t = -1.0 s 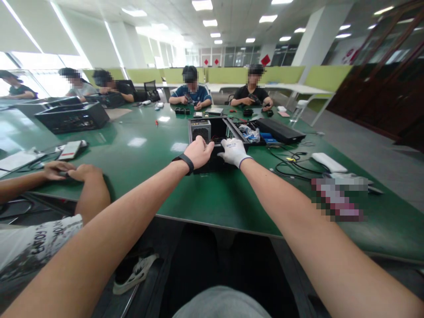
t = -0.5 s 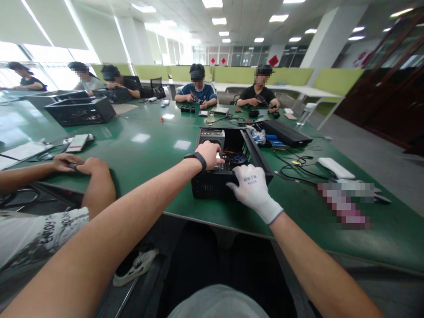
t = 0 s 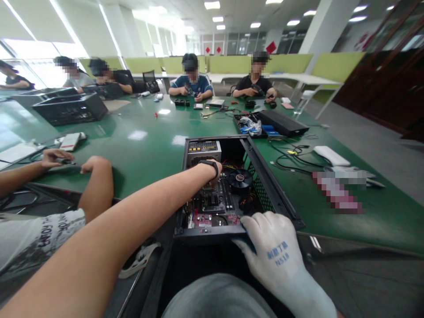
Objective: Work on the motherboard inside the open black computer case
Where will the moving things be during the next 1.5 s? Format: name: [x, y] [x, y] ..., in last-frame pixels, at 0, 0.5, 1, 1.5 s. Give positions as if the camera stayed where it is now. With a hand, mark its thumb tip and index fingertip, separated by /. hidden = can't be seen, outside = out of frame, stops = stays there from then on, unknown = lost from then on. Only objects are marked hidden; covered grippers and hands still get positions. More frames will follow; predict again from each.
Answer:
right hand: [239, 236]/[243, 225] [238, 236]/[243, 225] [238, 236]/[243, 223] [244, 243]/[247, 219]

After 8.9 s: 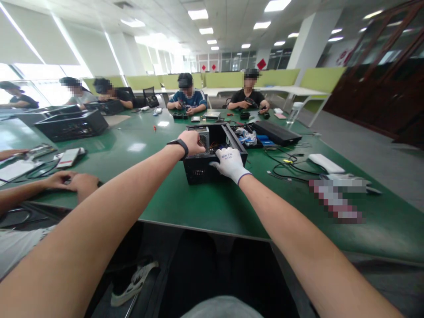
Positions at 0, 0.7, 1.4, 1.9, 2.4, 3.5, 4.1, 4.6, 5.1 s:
open black computer case: [215, 155] [224, 193] [226, 196] [226, 196] [226, 196] [227, 195] [226, 195] [213, 162] [210, 147]
left hand: [203, 150]/[198, 148] [207, 195]/[207, 184] [205, 204]/[208, 190] [204, 203]/[207, 189] [206, 202]/[207, 190] [204, 202]/[206, 191] [221, 184]/[215, 182] [199, 142]/[200, 148] [192, 155]/[193, 156]
right hand: [211, 162]/[219, 155] [227, 235]/[235, 226] [229, 245]/[236, 235] [228, 244]/[237, 233] [228, 244]/[236, 234] [229, 245]/[237, 234] [228, 241]/[236, 232] [213, 172]/[220, 165] [212, 154]/[216, 147]

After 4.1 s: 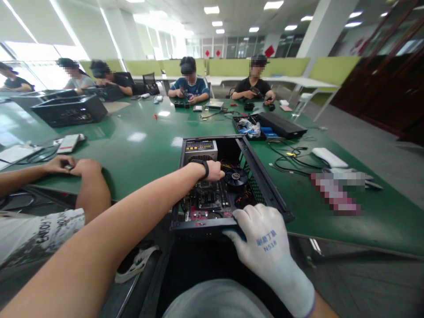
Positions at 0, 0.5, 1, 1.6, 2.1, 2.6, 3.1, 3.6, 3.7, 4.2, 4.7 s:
open black computer case: [228, 184] [216, 151] [213, 136] [223, 171] [228, 186] stops
left hand: [223, 173]/[216, 172] [202, 129]/[203, 136] [195, 143]/[196, 144] [212, 161]/[209, 154] [207, 188]/[208, 182] [200, 192]/[205, 180] [202, 191]/[205, 180] [205, 191]/[206, 179] [203, 191]/[206, 179] stops
right hand: [229, 227]/[237, 219] [215, 161]/[223, 154] [215, 143]/[218, 136] [224, 195]/[230, 187] [232, 231]/[237, 220] stops

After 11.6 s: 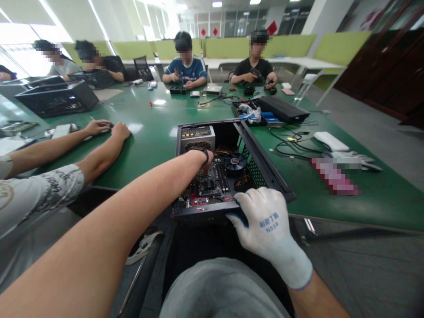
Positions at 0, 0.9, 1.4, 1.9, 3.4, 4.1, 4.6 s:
open black computer case: [227, 170] [227, 170] [228, 170] [228, 170] [221, 144] [217, 127] [223, 149]
left hand: [203, 178]/[204, 169] [203, 177]/[204, 167] [203, 177]/[204, 167] [204, 177]/[205, 165] [210, 109]/[205, 120] [200, 116]/[194, 117] [215, 143]/[210, 137]
right hand: [232, 213]/[237, 201] [232, 213]/[238, 202] [231, 213]/[237, 202] [232, 213]/[237, 203] [219, 157]/[231, 150] [218, 136]/[223, 128] [224, 172]/[232, 164]

